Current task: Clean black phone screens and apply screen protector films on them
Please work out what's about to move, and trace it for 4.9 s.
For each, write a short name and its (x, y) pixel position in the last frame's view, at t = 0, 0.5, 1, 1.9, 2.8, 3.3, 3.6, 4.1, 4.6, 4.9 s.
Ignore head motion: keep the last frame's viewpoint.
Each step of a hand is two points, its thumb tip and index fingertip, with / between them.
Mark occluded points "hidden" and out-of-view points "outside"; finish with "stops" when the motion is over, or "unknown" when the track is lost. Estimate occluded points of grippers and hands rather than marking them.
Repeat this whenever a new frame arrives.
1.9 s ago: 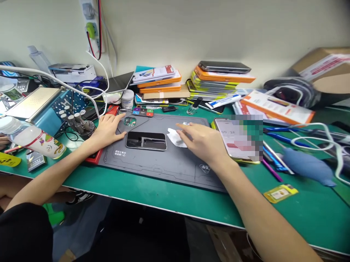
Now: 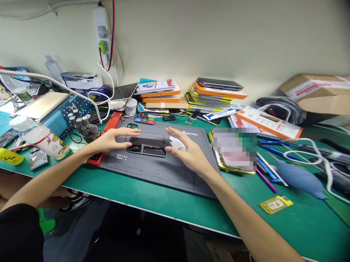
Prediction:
clear screen protector with black rim: (148, 138) (148, 143) (149, 144) stops
left hand: (132, 146)/(141, 136) (133, 149)/(143, 135) (134, 149)/(140, 133) (134, 152)/(141, 133) stops
right hand: (165, 147)/(167, 129) (161, 154)/(161, 131) stops

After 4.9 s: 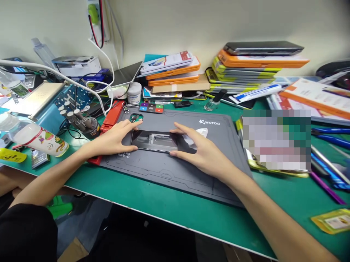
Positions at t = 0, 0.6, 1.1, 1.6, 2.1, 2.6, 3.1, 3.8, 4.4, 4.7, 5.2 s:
left hand: (137, 148)/(145, 122) (138, 147)/(144, 120) (138, 146)/(144, 121) (136, 147)/(143, 123) (138, 148)/(144, 122) (135, 149)/(142, 124) (125, 132)/(132, 133) (125, 133)/(126, 138) (126, 134)/(129, 137) (123, 134)/(124, 141) (126, 137)/(129, 141)

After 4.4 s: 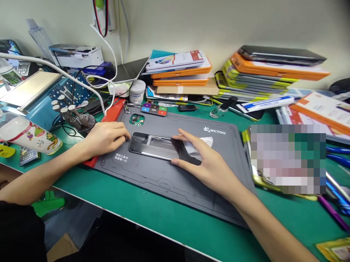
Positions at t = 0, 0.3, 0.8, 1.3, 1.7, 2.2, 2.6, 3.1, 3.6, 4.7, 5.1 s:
left hand: (124, 136)/(127, 140) (121, 137)/(121, 143) (123, 139)/(126, 144) (126, 149)/(128, 151) (126, 143)/(127, 146) (125, 142)/(127, 145) (125, 142)/(127, 145) (125, 142)/(127, 146) (127, 145)/(127, 148) (125, 143)/(122, 147) (124, 143)/(122, 147)

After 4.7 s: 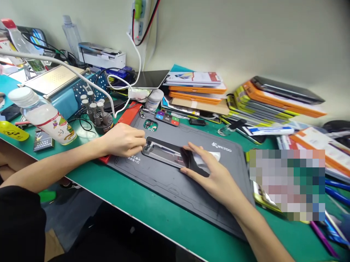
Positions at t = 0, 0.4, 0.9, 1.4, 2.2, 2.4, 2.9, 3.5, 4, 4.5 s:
white cleaning cloth: (208, 158) (208, 158) (202, 158) (200, 158) (190, 162) (191, 165) (192, 164) (191, 164) (191, 154) (192, 162)
right hand: (182, 167)/(187, 144) (183, 166)/(187, 143) (208, 154)/(202, 143) (206, 154)/(198, 151) (195, 170)/(183, 167) (196, 171)/(184, 169) (198, 170)/(185, 166) (195, 168)/(183, 164) (194, 158)/(185, 152) (194, 168)/(184, 163)

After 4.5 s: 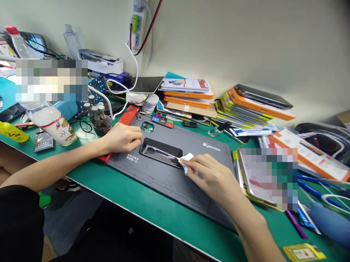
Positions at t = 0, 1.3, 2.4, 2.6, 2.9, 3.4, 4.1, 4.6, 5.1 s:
white cleaning cloth: (186, 161) (154, 152) (157, 155) (176, 163) (173, 158) (152, 144) (152, 142) (178, 152) (180, 150)
left hand: (138, 138)/(137, 144) (135, 136)/(139, 141) (134, 135)/(139, 139) (134, 135)/(139, 140) (134, 136)/(134, 141) (131, 137)/(131, 142) stops
right hand: (188, 165)/(179, 161) (156, 157)/(151, 156) (160, 163)/(153, 160) (180, 169)/(171, 165) (176, 164)/(168, 161) (154, 150)/(149, 148) (153, 146)/(150, 145) (181, 157)/(174, 154) (189, 154)/(173, 150)

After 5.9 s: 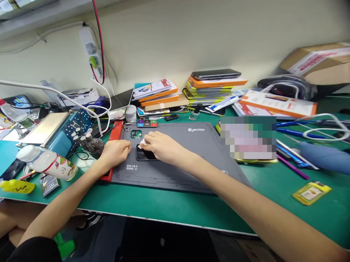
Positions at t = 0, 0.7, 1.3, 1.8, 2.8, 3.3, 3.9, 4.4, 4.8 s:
white cleaning cloth: (143, 144) (168, 146) (162, 156) (161, 154) (165, 145) (161, 146) (149, 150) (147, 155) (161, 152)
right hand: (151, 146)/(142, 147) (180, 149)/(164, 150) (175, 158)/(160, 161) (176, 159)/(162, 161) (173, 148)/(162, 149) (168, 151)/(158, 149) (158, 156)/(146, 155) (159, 166)/(143, 162) (169, 156)/(158, 155)

